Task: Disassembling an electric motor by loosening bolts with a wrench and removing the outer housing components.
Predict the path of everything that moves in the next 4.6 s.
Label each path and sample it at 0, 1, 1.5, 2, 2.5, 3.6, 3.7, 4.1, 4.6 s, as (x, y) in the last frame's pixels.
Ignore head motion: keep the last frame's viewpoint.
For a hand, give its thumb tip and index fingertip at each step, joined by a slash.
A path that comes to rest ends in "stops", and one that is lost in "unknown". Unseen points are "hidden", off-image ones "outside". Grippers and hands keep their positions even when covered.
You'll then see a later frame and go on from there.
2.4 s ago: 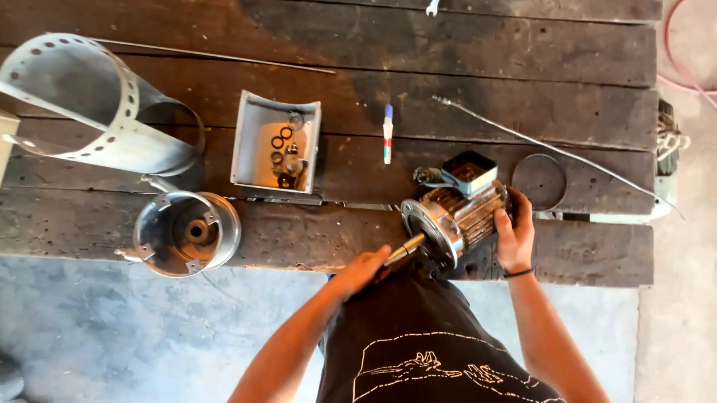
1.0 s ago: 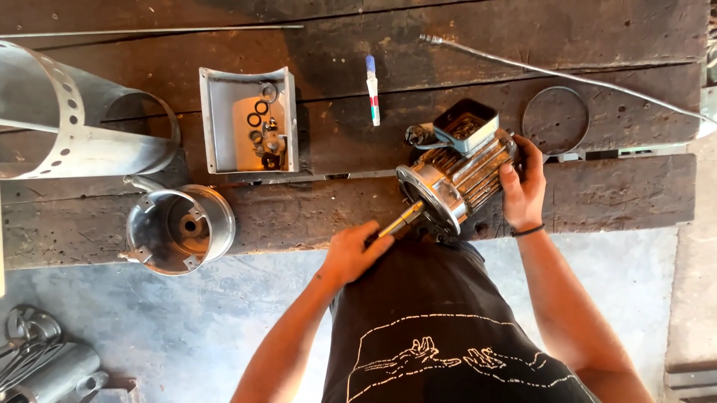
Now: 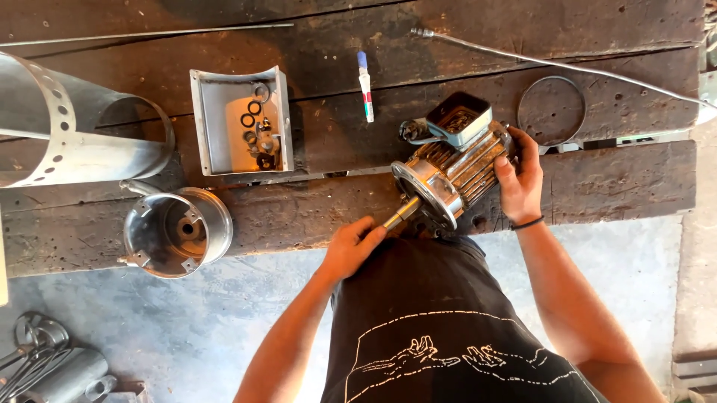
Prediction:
left hand: (384, 229)/(376, 241) (388, 229)/(378, 237) (391, 235)/(379, 234) (383, 220)/(386, 235) (393, 216)/(394, 231) (384, 240)/(383, 224) (385, 239)/(383, 225) (385, 238)/(383, 226) (386, 240)/(376, 228)

